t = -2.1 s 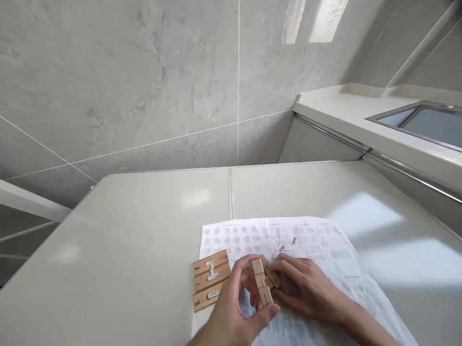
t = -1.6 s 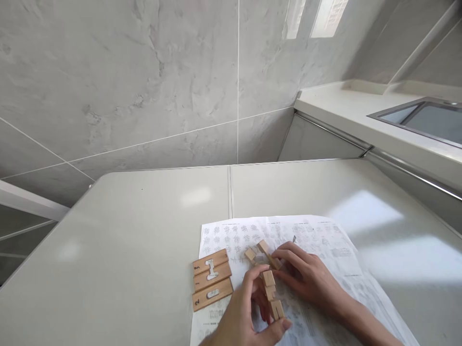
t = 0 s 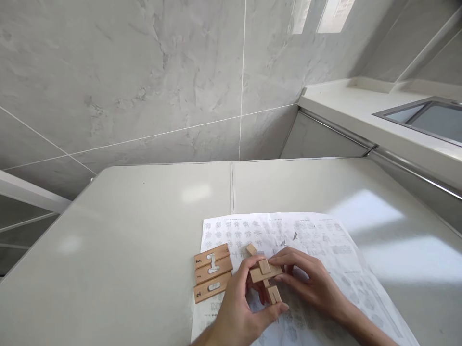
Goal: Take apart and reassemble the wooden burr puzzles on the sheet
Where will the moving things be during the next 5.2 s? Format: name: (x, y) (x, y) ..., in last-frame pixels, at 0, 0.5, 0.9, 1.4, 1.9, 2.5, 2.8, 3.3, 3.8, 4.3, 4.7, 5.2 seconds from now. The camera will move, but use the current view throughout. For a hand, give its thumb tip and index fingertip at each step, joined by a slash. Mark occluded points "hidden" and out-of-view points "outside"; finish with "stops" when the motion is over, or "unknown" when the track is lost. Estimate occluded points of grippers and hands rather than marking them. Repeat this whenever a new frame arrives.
notched light wooden bar: (269, 283) (267, 283) (267, 283) (268, 284) (270, 295) (278, 304) (270, 288) (258, 279) (270, 287) (271, 287) (272, 285) (272, 294)
light wooden crossbar with square notch: (266, 273) (264, 273) (264, 273) (266, 274) (267, 282) (276, 291) (266, 276) (253, 267) (263, 278) (265, 278) (267, 280) (267, 283)
light wooden bar with 2 on its end: (253, 252) (253, 252) (253, 252) (253, 252) (253, 252) (253, 252) (264, 254) (271, 268) (276, 282) (277, 285) (274, 287) (274, 290)
left hand: (289, 308)/(268, 259) (290, 308)/(267, 262) (286, 307)/(266, 263) (287, 306)/(266, 263) (291, 328)/(266, 269) (300, 344)/(277, 277) (293, 316)/(267, 265) (276, 296)/(251, 255) (285, 307)/(267, 263) (288, 313)/(272, 263) (292, 316)/(275, 264) (297, 338)/(274, 267)
right hand: (276, 273)/(270, 265) (275, 271)/(269, 266) (275, 272)/(268, 265) (275, 273)/(269, 266) (276, 274)/(268, 263) (277, 273)/(265, 254) (278, 258)/(271, 253) (284, 269)/(278, 265) (288, 281)/(276, 275) (287, 286)/(274, 280) (287, 290)/(275, 286) (285, 284)/(273, 276)

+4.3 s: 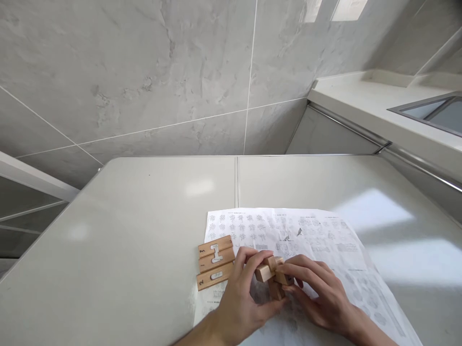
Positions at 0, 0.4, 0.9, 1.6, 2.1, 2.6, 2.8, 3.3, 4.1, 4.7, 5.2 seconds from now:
notched light wooden bar: (274, 279) (275, 277) (277, 284) (280, 283) (278, 276) (309, 221) (323, 222) (339, 219) stops
light wooden crossbar with square notch: (268, 270) (270, 272) (272, 274) (276, 279) (275, 276) (313, 223) (327, 224) (345, 223) stops
light wooden bar with 2 on its end: (282, 276) (280, 278) (280, 281) (280, 287) (278, 286) (307, 225) (320, 226) (335, 224) (339, 220) stops
flat wooden slat marked 3: (214, 244) (214, 244) (214, 244) (214, 244) (214, 244) (214, 244) (214, 244) (214, 244) (214, 244) (219, 241) (227, 239)
flat wooden slat marked 1: (217, 259) (217, 259) (217, 259) (217, 259) (217, 259) (217, 259) (217, 259) (217, 259) (217, 259) (217, 257) (231, 253)
flat slotted wooden slat marked 2: (216, 276) (216, 276) (216, 276) (216, 276) (216, 276) (216, 276) (216, 276) (216, 276) (216, 276) (213, 274) (229, 270)
left hand: (290, 305)/(275, 256) (293, 307)/(278, 257) (299, 328)/(277, 260) (288, 321)/(280, 264) (274, 308)/(279, 263) (279, 300)/(270, 248) (277, 297)/(274, 255) (274, 292)/(273, 255) (277, 294)/(284, 281) (216, 278)/(221, 240) (219, 276)/(219, 244)
right hand: (290, 279)/(277, 273) (290, 282)/(278, 278) (287, 277)/(276, 268) (286, 279)/(288, 296) (281, 276)/(286, 295) (308, 228)/(302, 231) (315, 223)/(314, 226) (331, 219)/(333, 225) (308, 226)/(314, 242) (293, 233)/(295, 251) (288, 236)/(288, 253)

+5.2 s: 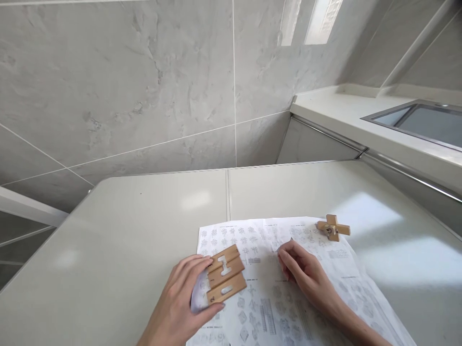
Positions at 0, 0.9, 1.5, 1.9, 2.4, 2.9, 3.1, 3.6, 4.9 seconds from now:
flat wooden slat marked 3: (222, 256) (249, 242) (255, 256) (264, 268) (267, 272) (266, 273) stops
flat wooden slat marked 1: (225, 271) (264, 251) stops
flat slotted wooden slat marked 2: (226, 289) (260, 287) (267, 272) (274, 248) (274, 250) (278, 255) stops
left hand: (215, 297)/(213, 262) (248, 245)/(242, 257) (250, 262)/(256, 274) (267, 278)/(270, 279) (270, 279)/(274, 277) (271, 282)/(275, 280) (271, 283)/(275, 278) (269, 283)/(272, 270) (271, 285)/(270, 266)
right hand: (280, 249)/(283, 267) (258, 297)/(257, 281) (268, 275)/(274, 286) (283, 254)/(265, 253) (286, 262)/(265, 240) (283, 267)/(268, 242) (284, 268)/(268, 242) (285, 270)/(269, 242) (290, 271)/(272, 241)

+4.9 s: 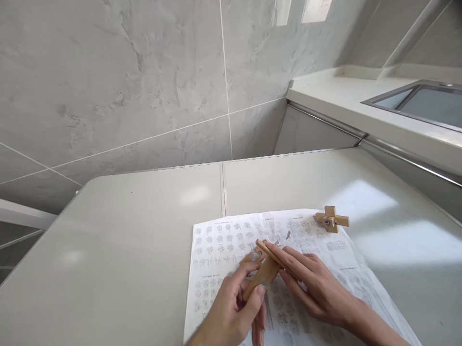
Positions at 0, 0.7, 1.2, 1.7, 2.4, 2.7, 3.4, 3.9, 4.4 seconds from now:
flat wooden slat marked 3: (262, 276) (261, 276) (256, 281) (262, 278) (262, 278) (263, 278) (263, 279) (258, 269) (247, 263)
flat slotted wooden slat marked 2: (273, 257) (272, 257) (266, 271) (266, 276) (265, 275) (265, 276) (265, 277) (262, 269) (249, 256)
left hand: (266, 286)/(266, 263) (264, 286)/(268, 266) (265, 282)/(271, 273) (269, 286)/(274, 276) (270, 286)/(276, 282) (269, 286)/(276, 280) (271, 290)/(275, 277) (260, 277)/(270, 268) (242, 262)/(253, 282)
right hand: (286, 270)/(266, 241) (283, 272)/(263, 241) (274, 283)/(252, 256) (274, 284)/(255, 259) (275, 283)/(257, 258) (276, 282)/(256, 258) (276, 285)/(255, 261) (278, 275)/(265, 250) (270, 269)/(256, 252)

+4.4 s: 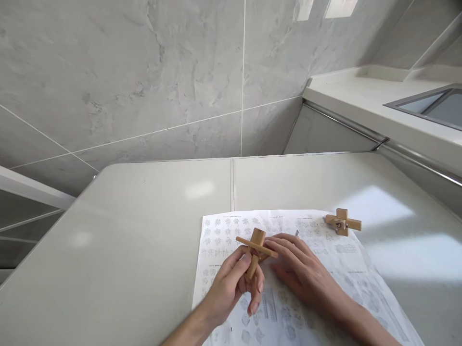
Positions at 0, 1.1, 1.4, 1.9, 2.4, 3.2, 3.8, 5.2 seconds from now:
flat wooden slat marked 3: (255, 253) (256, 251) (260, 253) (260, 255) (271, 270) (272, 269) (301, 213) (314, 205)
flat wooden slat marked 1: (266, 253) (287, 235) (282, 249) (281, 252) (270, 263) (267, 264) (303, 213) (313, 205)
flat slotted wooden slat marked 2: (257, 247) (257, 243) (254, 245) (254, 246) (273, 264) (277, 270) (302, 212) (313, 206)
left hand: (251, 251)/(260, 271) (257, 255)/(270, 258) (260, 259)/(272, 263) (259, 260)/(270, 270) (273, 277)/(287, 294) (269, 275)/(268, 303) (263, 259)/(269, 283) (265, 259)/(266, 275)
right hand: (277, 262)/(264, 245) (297, 243)/(281, 235) (290, 253)/(279, 250) (291, 255)/(280, 251) (284, 261)/(276, 261) (279, 272)/(282, 291) (306, 224)/(304, 237) (278, 244)/(282, 254)

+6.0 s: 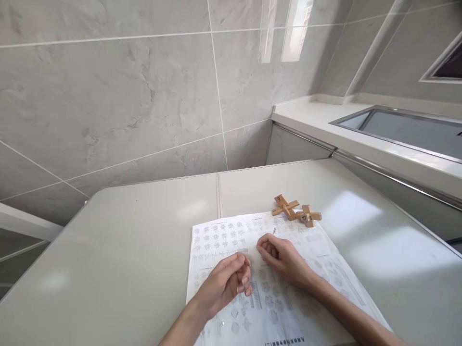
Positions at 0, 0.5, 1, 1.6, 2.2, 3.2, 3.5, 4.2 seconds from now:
notched light wooden bar: (307, 215) (307, 215) (307, 215) (306, 211) (308, 205) (253, 262) (251, 264) (247, 269)
light wooden crossbar with square notch: (310, 216) (310, 216) (310, 216) (312, 215) (315, 208) (257, 267) (254, 271) (250, 274)
light wooden bar with 2 on its end: (305, 218) (305, 218) (305, 218) (306, 217) (306, 210) (255, 276) (251, 278) (245, 282)
left hand: (245, 255)/(249, 270) (247, 255)/(250, 270) (247, 260)/(247, 272) (247, 260)/(248, 269) (246, 255)/(249, 265) (249, 282)/(257, 254) (250, 282)/(254, 254) (254, 306)/(255, 259)
right hand: (256, 248)/(261, 255) (254, 249)/(258, 254) (284, 219)/(282, 237) (305, 209)/(304, 219) (307, 205)/(302, 214) (244, 286)/(252, 300) (247, 290)/(250, 297) (246, 280)/(259, 298)

